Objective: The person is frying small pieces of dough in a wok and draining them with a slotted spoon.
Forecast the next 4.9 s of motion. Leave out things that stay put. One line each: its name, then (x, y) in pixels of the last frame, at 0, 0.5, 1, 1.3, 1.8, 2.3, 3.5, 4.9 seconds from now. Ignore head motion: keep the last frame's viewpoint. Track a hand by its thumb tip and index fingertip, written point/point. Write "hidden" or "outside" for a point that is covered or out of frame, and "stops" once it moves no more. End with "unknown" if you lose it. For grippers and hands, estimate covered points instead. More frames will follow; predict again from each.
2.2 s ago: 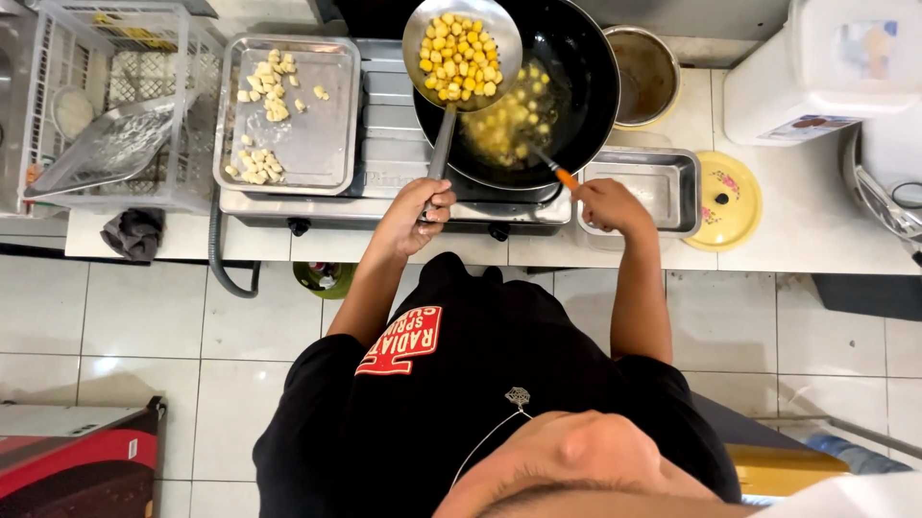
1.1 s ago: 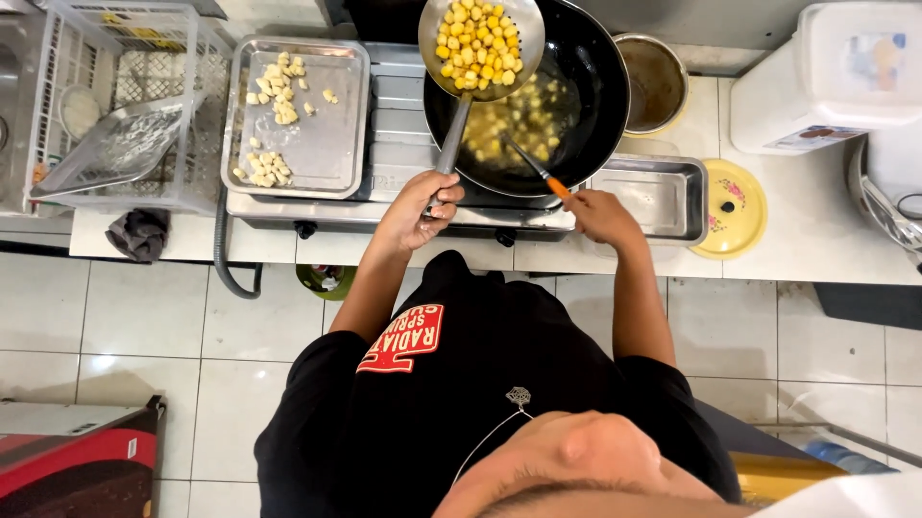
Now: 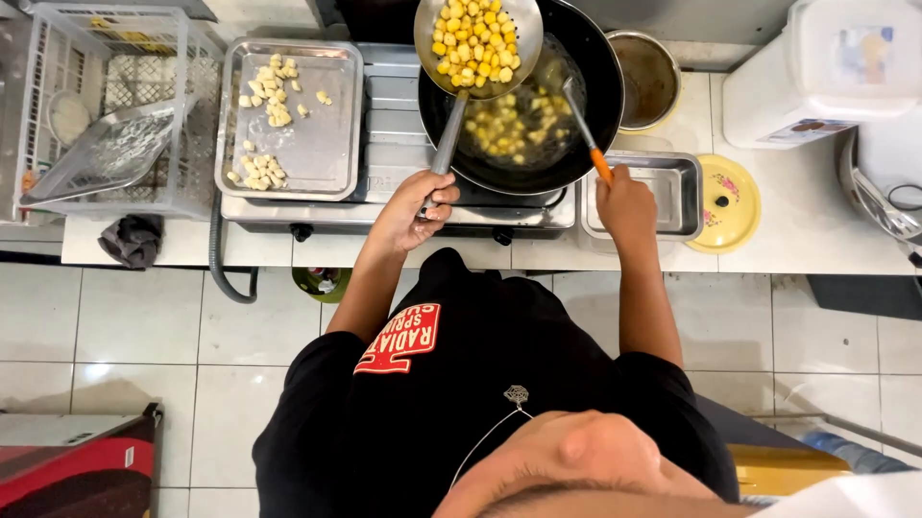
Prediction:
metal spatula with orange handle: (582, 124) (572, 146) (550, 144) (595, 110) (516, 155) (604, 117) (603, 118) (520, 157)
batch of pale yellow dough pieces: (519, 122) (514, 129) (496, 125) (510, 123) (491, 126) (523, 118) (510, 120) (491, 134)
right hand: (598, 181)/(613, 182) (602, 183)/(604, 194) (580, 197)/(588, 197) (615, 169)/(628, 173) (559, 195)/(561, 203) (622, 175)/(637, 182) (624, 177)/(640, 183) (572, 197)/(566, 206)

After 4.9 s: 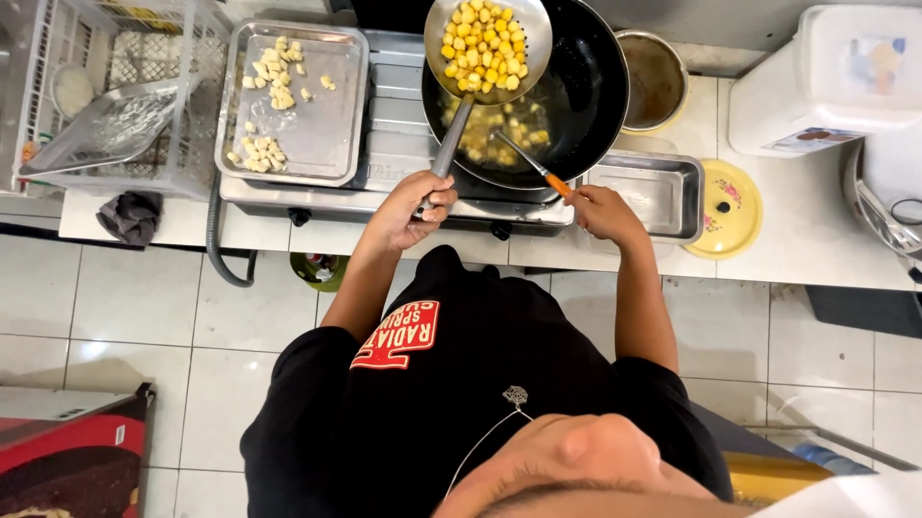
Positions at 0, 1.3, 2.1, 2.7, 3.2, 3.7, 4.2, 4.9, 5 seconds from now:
round steel slotted spoon: (470, 96) (461, 96) (468, 98) (474, 105) (477, 100) (491, 106) (572, 128) (640, 208) (634, 213)
metal spatula with orange handle: (524, 155) (590, 122) (601, 122) (610, 126) (599, 135) (611, 129) (686, 168) (710, 247) (702, 250)
batch of golden fried dough pieces: (484, 48) (473, 41) (482, 46) (489, 55) (495, 52) (511, 61) (602, 88) (674, 180) (665, 186)
batch of pale yellow dough pieces: (498, 129) (529, 124) stops
left hand: (444, 179)/(437, 186) (442, 178)/(430, 187) (448, 181)/(439, 187) (450, 178)/(442, 187) (451, 175)/(441, 184) (465, 180)/(456, 186) (529, 194)/(521, 194) (592, 262)/(582, 262) (587, 267)/(576, 266)
right hand: (574, 198)/(568, 206) (604, 198)/(615, 204) (608, 201)/(620, 202) (605, 207)/(611, 213) (595, 210)/(608, 218) (598, 206)/(607, 216) (661, 249)/(646, 256) (685, 311)/(673, 320) (679, 309)/(666, 317)

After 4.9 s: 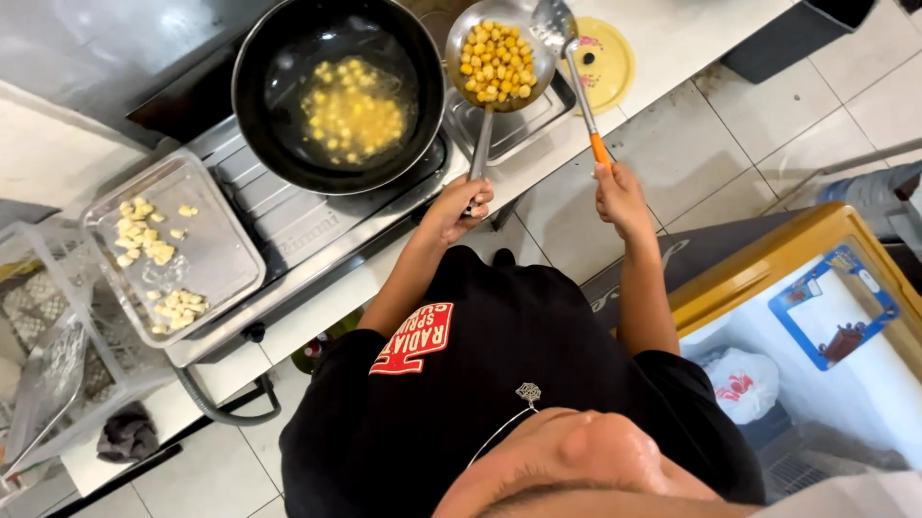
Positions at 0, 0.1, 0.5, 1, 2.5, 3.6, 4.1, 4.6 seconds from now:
round steel slotted spoon: (490, 108) (490, 115) (476, 128) (475, 115) (463, 92) (450, 88) (398, 80) (258, 140)
metal spatula with orange handle: (581, 92) (578, 99) (554, 119) (558, 126) (530, 136) (553, 119) (513, 61) (415, 72)
batch of golden fried dough pieces: (497, 62) (496, 73) (481, 90) (503, 105) (486, 121) (490, 115) (482, 92) (482, 92)
left hand: (488, 184)/(480, 191) (489, 191)/(479, 198) (485, 203)/(478, 208) (483, 200)/(479, 205) (470, 202)/(458, 194) (467, 201)/(455, 190) (433, 200)/(424, 190) (341, 229)/(331, 227)
right hand: (601, 164)/(598, 178) (597, 165)/(593, 179) (573, 174)/(572, 186) (574, 181)/(571, 192) (567, 195)/(575, 201) (582, 179)/(593, 183) (562, 142)/(566, 152) (474, 119)/(489, 126)

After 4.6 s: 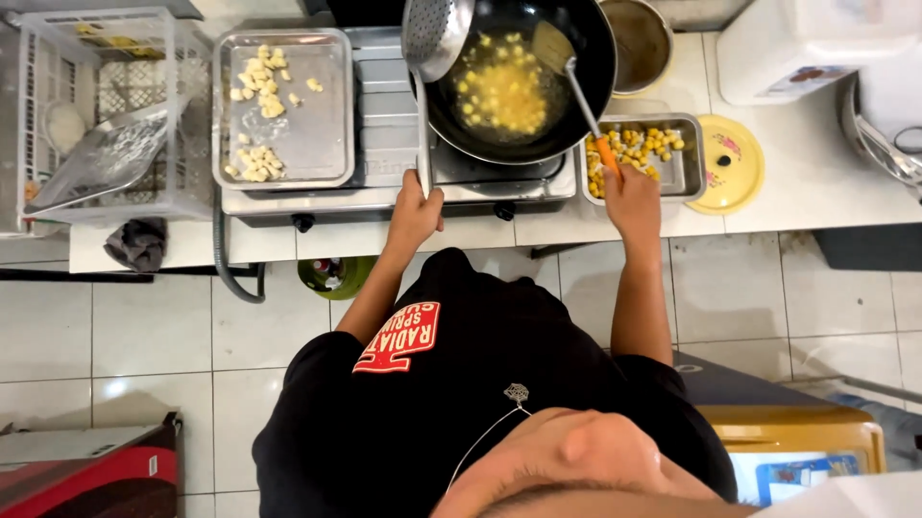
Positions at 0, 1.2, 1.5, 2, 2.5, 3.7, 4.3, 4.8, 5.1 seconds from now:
metal spatula with orange handle: (582, 101) (570, 74) (558, 104) (542, 101) (553, 107) (537, 110) (583, 53) (524, 119) (537, 97)
batch of pale yellow dough pieces: (503, 86) (496, 85) (495, 79) (477, 98) (497, 74) (474, 82) (503, 75) (468, 92) (482, 107)
right hand: (606, 167)/(613, 181) (594, 146)/(603, 127) (591, 147)/(601, 135) (579, 168)/(586, 147) (589, 144)/(597, 139) (578, 151)/(585, 143) (608, 132)/(619, 114) (567, 157)/(574, 147) (583, 160)/(590, 144)

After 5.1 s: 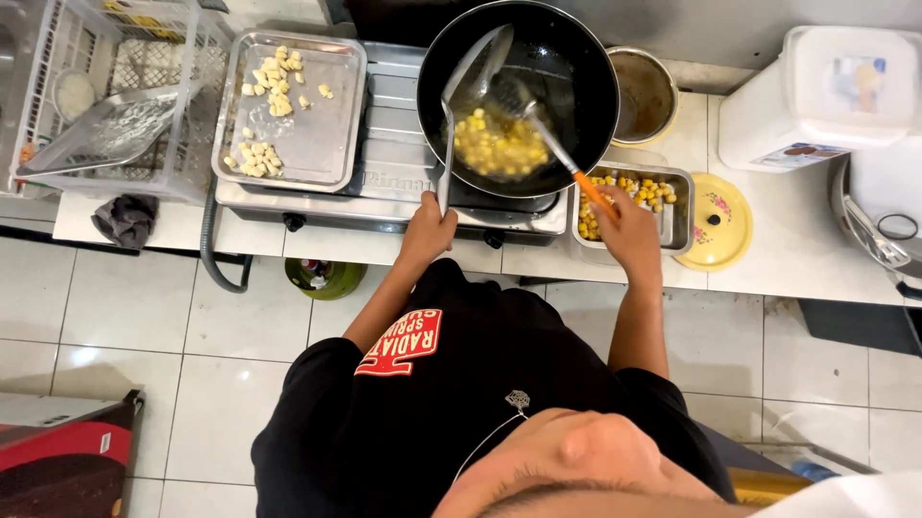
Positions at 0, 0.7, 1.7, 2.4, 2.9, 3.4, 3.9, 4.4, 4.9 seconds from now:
metal spatula with orange handle: (552, 142) (550, 168) (572, 148) (589, 131) (559, 170) (578, 127) (546, 163) (579, 125) (544, 161)
batch of pale yellow dough pieces: (498, 144) (492, 130) (506, 120) (515, 127) (501, 127) (510, 125) (500, 123) (514, 128) (504, 127)
right hand: (589, 207)/(597, 193) (585, 206)/(589, 201) (605, 196)/(614, 184) (614, 197)/(624, 181) (598, 204)/(604, 199) (604, 199)/(615, 180) (585, 205)/(591, 203) (606, 198)/(618, 182) (586, 200)/(593, 209)

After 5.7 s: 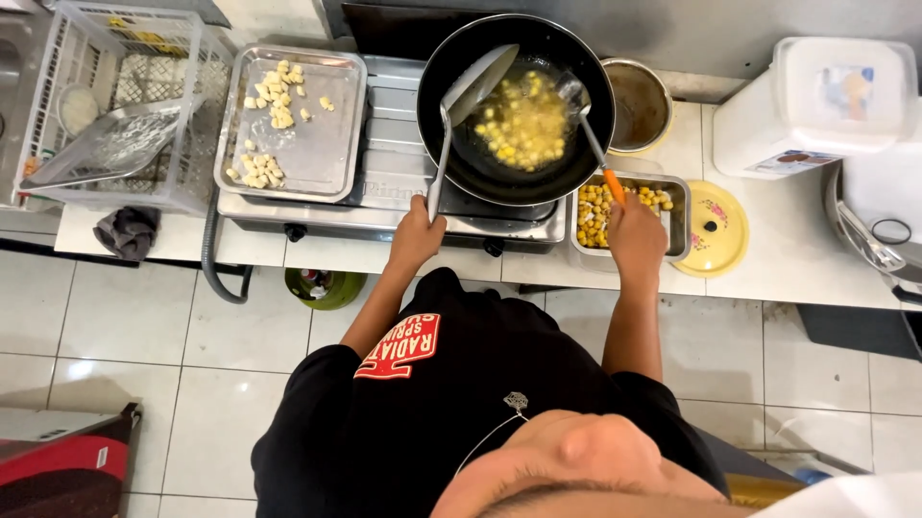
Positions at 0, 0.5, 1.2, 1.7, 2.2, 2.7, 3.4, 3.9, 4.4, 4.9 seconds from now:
metal spatula with orange handle: (594, 142) (533, 172) (568, 160) (528, 167) (593, 143) (521, 171) (560, 176) (549, 163) (570, 153) (532, 165)
batch of pale yellow dough pieces: (523, 121) (489, 145) (504, 130) (498, 140) (516, 125) (487, 140) (503, 135) (499, 145) (508, 129) (494, 144)
right hand: (619, 200)/(631, 192) (579, 220)/(586, 235) (606, 204)/(614, 210) (582, 223)/(592, 208) (623, 195)/(632, 198) (571, 222)/(577, 218) (606, 213)/(613, 228) (592, 215)/(604, 205) (605, 202)/(615, 199) (582, 219)/(589, 212)

